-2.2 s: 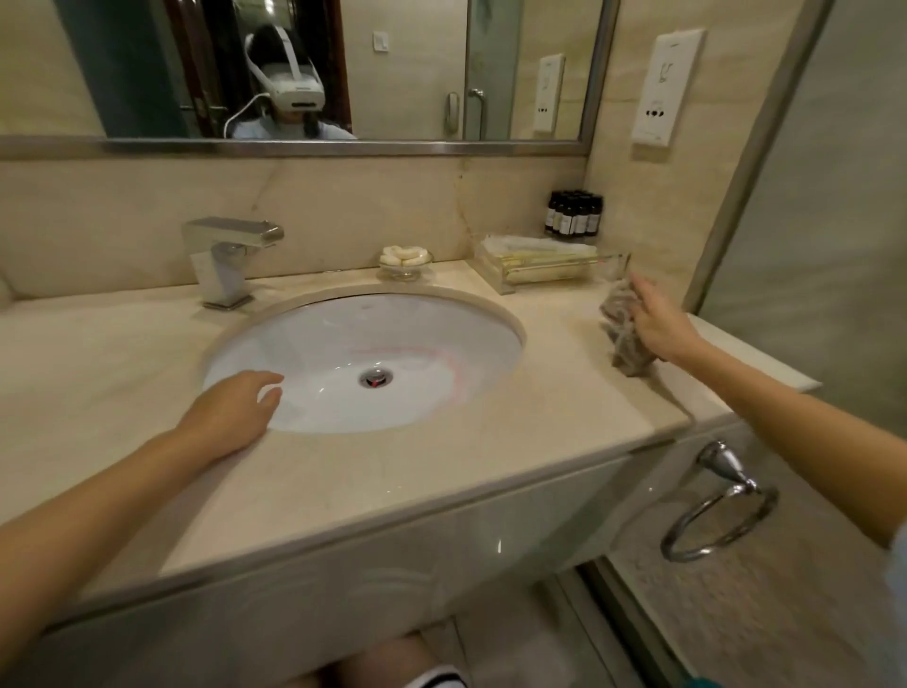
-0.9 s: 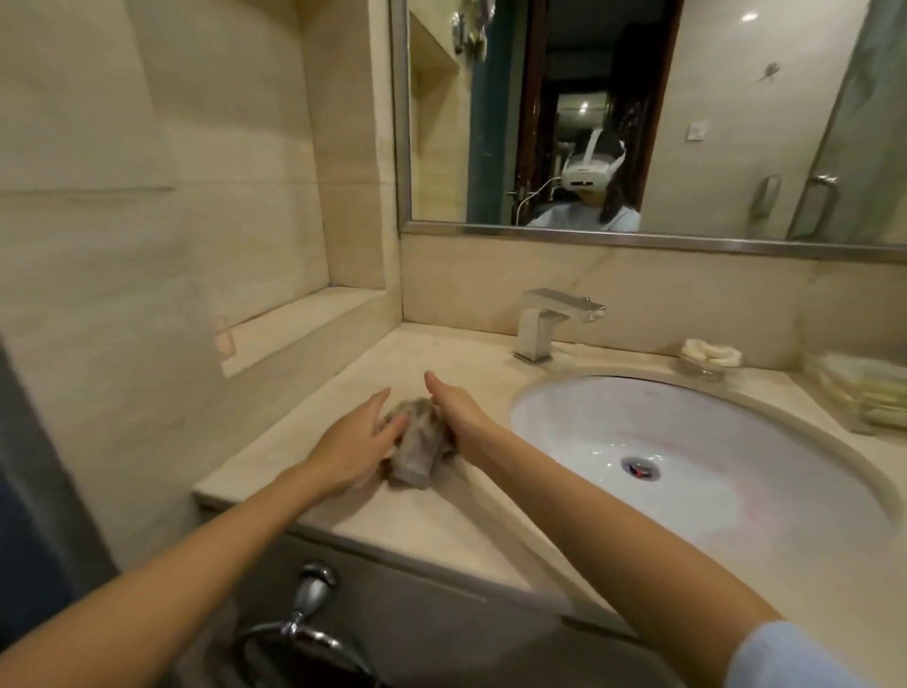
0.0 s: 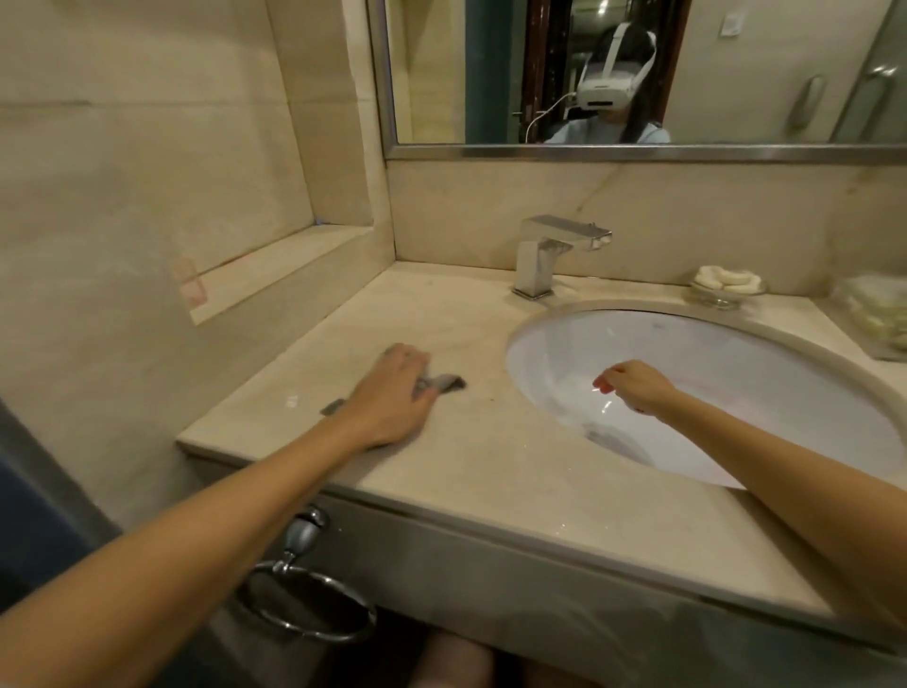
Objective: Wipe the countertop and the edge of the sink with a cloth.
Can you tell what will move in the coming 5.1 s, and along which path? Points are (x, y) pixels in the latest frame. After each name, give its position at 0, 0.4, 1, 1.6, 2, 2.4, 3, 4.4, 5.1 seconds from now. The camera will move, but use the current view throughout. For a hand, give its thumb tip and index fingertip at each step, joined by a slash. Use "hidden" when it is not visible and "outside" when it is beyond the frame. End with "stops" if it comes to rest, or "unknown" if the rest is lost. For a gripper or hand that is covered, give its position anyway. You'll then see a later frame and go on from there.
gray cleaning cloth: (411, 389) (573, 410) (498, 460) (660, 496) (468, 355) (335, 355) (349, 321) (403, 300) (459, 310)
left hand: (438, 378)/(427, 350) (590, 398)/(593, 396) (503, 462)/(491, 415) (614, 444)/(579, 396) (340, 354)/(324, 334) (304, 359)/(315, 340) (329, 329)/(328, 294) (358, 306)/(353, 268) (358, 311)/(359, 278)
right hand: (611, 375)/(596, 390) (632, 364)/(609, 376) (623, 370)/(600, 384) (598, 438)/(615, 470) (445, 323)/(452, 314) (310, 364)/(303, 337) (354, 322)/(336, 313) (384, 247)/(401, 249) (459, 285)/(458, 281)

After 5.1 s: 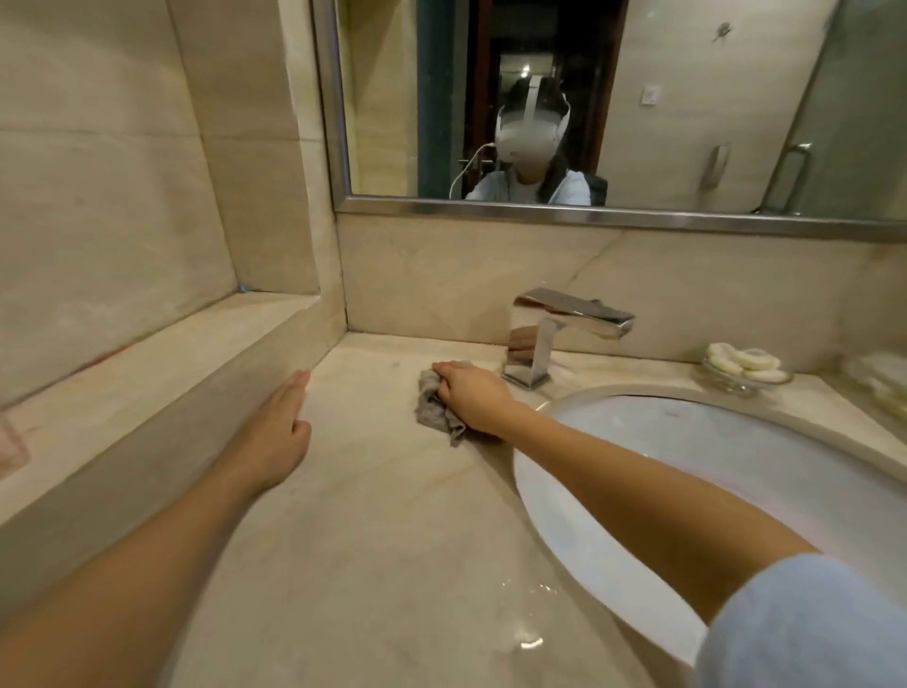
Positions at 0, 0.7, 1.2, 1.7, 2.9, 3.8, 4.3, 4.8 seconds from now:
gray cleaning cloth: (439, 406) (578, 465) (563, 384) (585, 380) (806, 425) (777, 389) (652, 380) (622, 381)
glass dish of white soaps: (744, 369) (744, 369) (744, 369) (744, 369) (746, 369) (667, 364) (602, 418) (583, 423)
left hand: (302, 417)/(303, 369) (443, 418)/(441, 387) (547, 404)/(506, 353) (540, 408)/(500, 368) (757, 373)/(756, 390) (664, 372)/(675, 373) (587, 411)/(595, 417) (562, 419)/(582, 425)
right hand: (440, 375)/(435, 366) (584, 405)/(585, 422) (554, 348)/(551, 352) (593, 354)/(592, 345) (819, 398)/(831, 387) (792, 378)/(786, 370) (662, 361)/(650, 357) (624, 359)/(607, 355)

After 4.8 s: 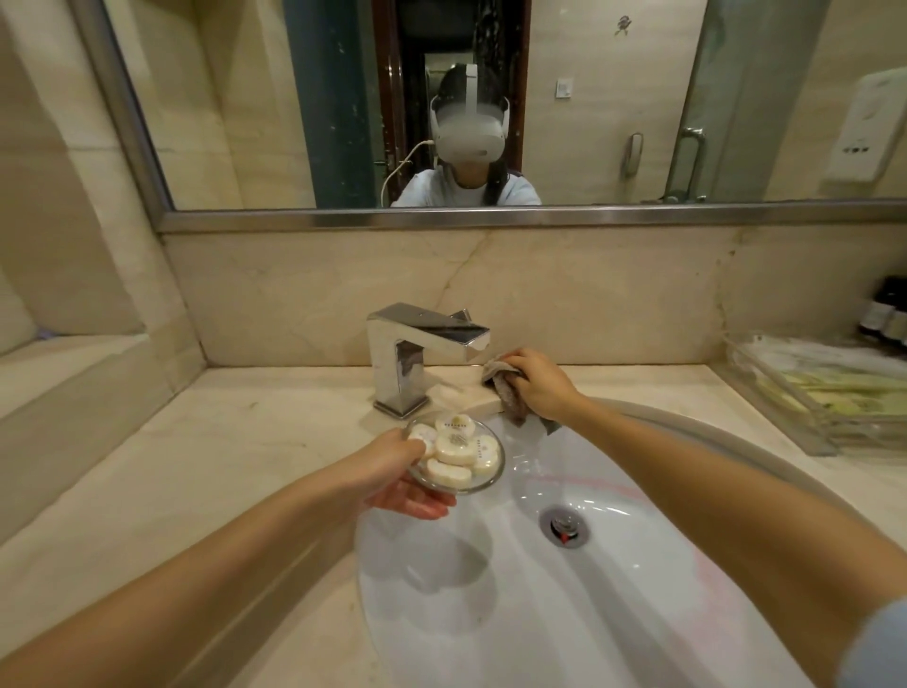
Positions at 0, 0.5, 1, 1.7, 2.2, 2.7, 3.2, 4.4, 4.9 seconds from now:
gray cleaning cloth: (510, 393) (542, 382) (535, 403) (447, 472) (425, 460) (372, 661) (837, 649) (722, 426) (885, 577)
glass dish of white soaps: (453, 452) (425, 457) (411, 459) (360, 437) (301, 446) (325, 461) (527, 467) (594, 364) (594, 372)
left hand: (423, 453)/(444, 458) (390, 463)/(414, 465) (379, 461)/(398, 468) (318, 451)/(350, 464) (252, 467)/(290, 478) (281, 473)/(316, 486) (490, 483)/(517, 485) (585, 381)/(604, 381) (661, 428)/(677, 439)
right hand: (509, 369)/(495, 366) (562, 343)/(537, 346) (517, 364)/(526, 366) (417, 445)/(416, 439) (397, 415)/(407, 417) (356, 672)/(343, 639) (811, 607)/(774, 583) (693, 399)/(698, 385) (890, 540)/(892, 514)

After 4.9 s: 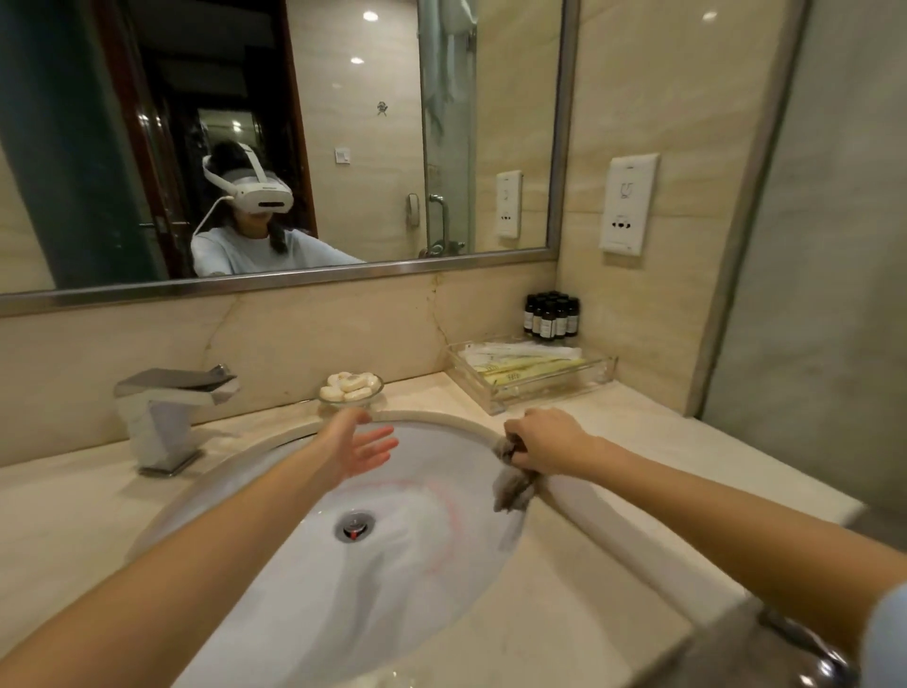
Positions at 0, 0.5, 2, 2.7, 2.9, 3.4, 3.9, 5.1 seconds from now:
gray cleaning cloth: (513, 474) (588, 438) (52, 622) outside outside outside outside outside
left hand: (378, 420)/(387, 424) (476, 504)/(481, 502) outside outside outside outside outside unknown
right hand: (509, 451)/(514, 436) (587, 405)/(588, 404) (40, 635)/(14, 612) outside outside outside outside outside

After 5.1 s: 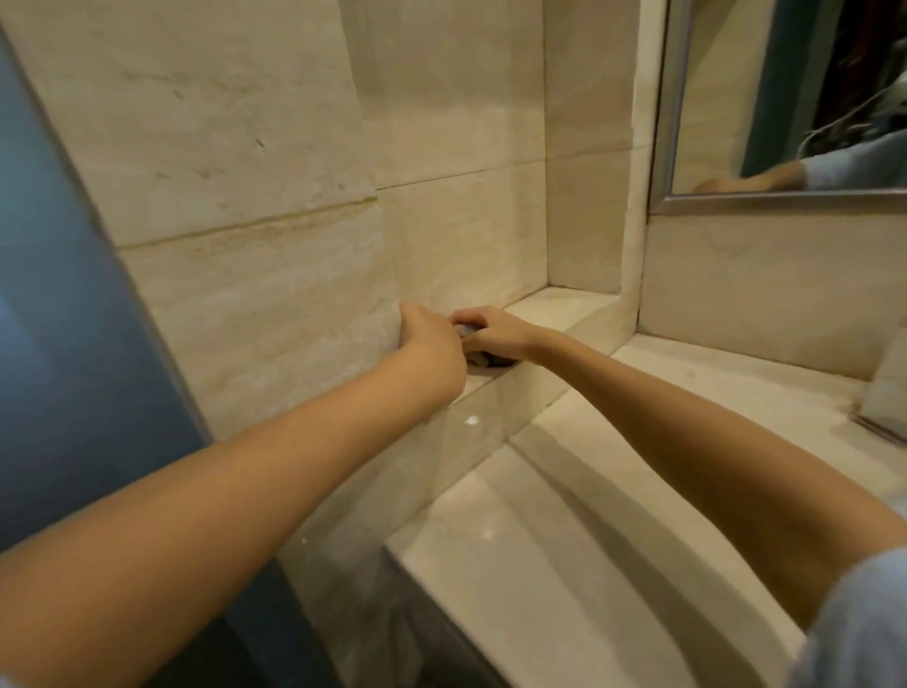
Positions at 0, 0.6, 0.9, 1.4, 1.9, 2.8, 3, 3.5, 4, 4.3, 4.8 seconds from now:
gray cleaning cloth: (483, 353) (438, 384) (485, 404) (472, 334) (498, 406) (565, 496) (713, 555) outside (538, 557) (615, 674) outside
left hand: (438, 347)/(432, 327) (423, 272)/(434, 263) (438, 271)/(451, 259) (434, 262)/(455, 254) (431, 298)/(448, 285) (531, 392)/(534, 374) (594, 484)/(588, 447) (742, 551)/(720, 482) (472, 491)/(487, 454) (505, 513)/(529, 478) (836, 627)/(846, 582)
right hand: (448, 348)/(439, 341) (417, 380)/(397, 381) (483, 392)/(455, 405) (475, 335)/(457, 337) (491, 379)/(454, 395) (565, 471)/(554, 504) (718, 524)/(719, 562) outside (483, 520)/(497, 498) outside/(553, 626) outside

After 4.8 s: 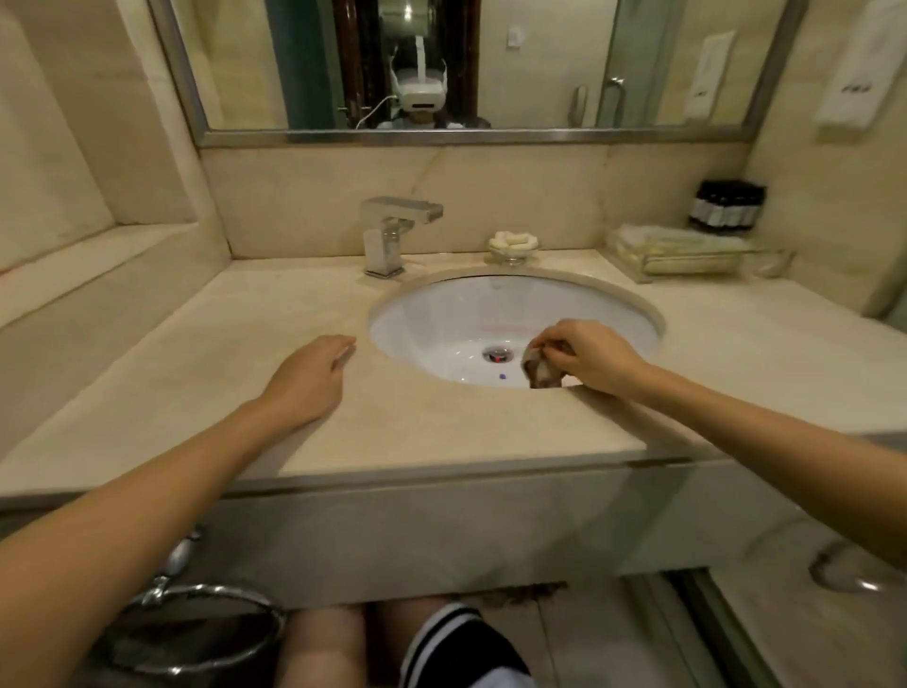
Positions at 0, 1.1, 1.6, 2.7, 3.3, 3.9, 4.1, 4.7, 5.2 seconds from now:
gray cleaning cloth: (541, 367) (453, 377) (485, 408) (253, 349) (545, 355) (690, 324) (647, 328) (385, 312) (190, 306)
left hand: (345, 352)/(352, 335) (424, 332)/(437, 307) (387, 344)/(397, 320) (165, 379)/(170, 360) (350, 334)/(357, 321) (452, 359)/(462, 334) (452, 359)/(460, 334) (366, 326)/(357, 310) (139, 263)/(135, 264)
right hand: (545, 347)/(531, 346) (454, 368)/(463, 379) (478, 427)/(457, 417) (243, 353)/(229, 345) (506, 336)/(505, 340) (675, 326)/(688, 318) (637, 341)/(631, 339) (368, 270)/(361, 292) (192, 255)/(186, 263)

